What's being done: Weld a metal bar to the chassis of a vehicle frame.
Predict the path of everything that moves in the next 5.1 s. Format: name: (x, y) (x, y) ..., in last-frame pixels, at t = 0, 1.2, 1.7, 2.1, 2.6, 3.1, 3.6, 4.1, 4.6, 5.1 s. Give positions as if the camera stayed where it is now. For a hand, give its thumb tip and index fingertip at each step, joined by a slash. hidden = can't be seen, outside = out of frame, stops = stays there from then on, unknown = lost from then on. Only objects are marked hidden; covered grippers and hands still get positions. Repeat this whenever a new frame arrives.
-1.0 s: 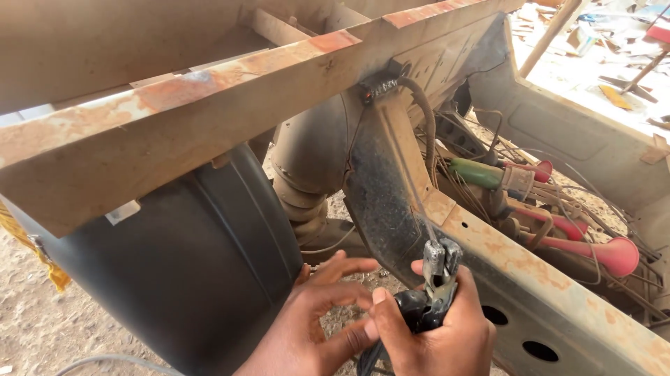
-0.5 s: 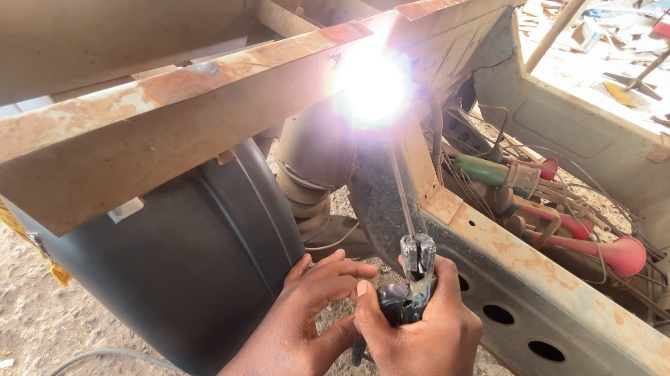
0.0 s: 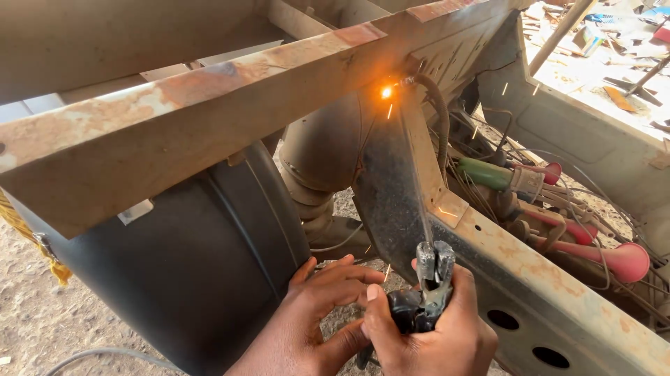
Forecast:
left hand: (376, 330)/(383, 302) (379, 334)/(383, 312) (374, 335)/(380, 309) (375, 338)/(382, 310) (375, 338)/(379, 312) (380, 342)/(385, 308) (380, 349)/(377, 321) (380, 348)/(382, 316) (376, 348)/(372, 321) (379, 349)/(377, 308)

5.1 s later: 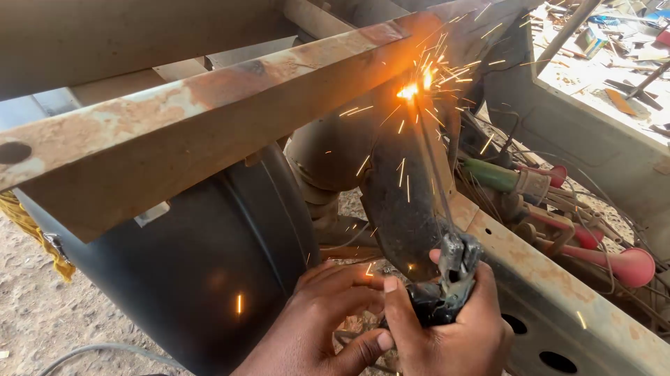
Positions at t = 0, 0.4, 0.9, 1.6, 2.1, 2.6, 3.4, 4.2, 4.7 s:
left hand: (391, 344)/(388, 303) (390, 345)/(387, 314) (389, 343)/(387, 303) (395, 339)/(380, 321) stops

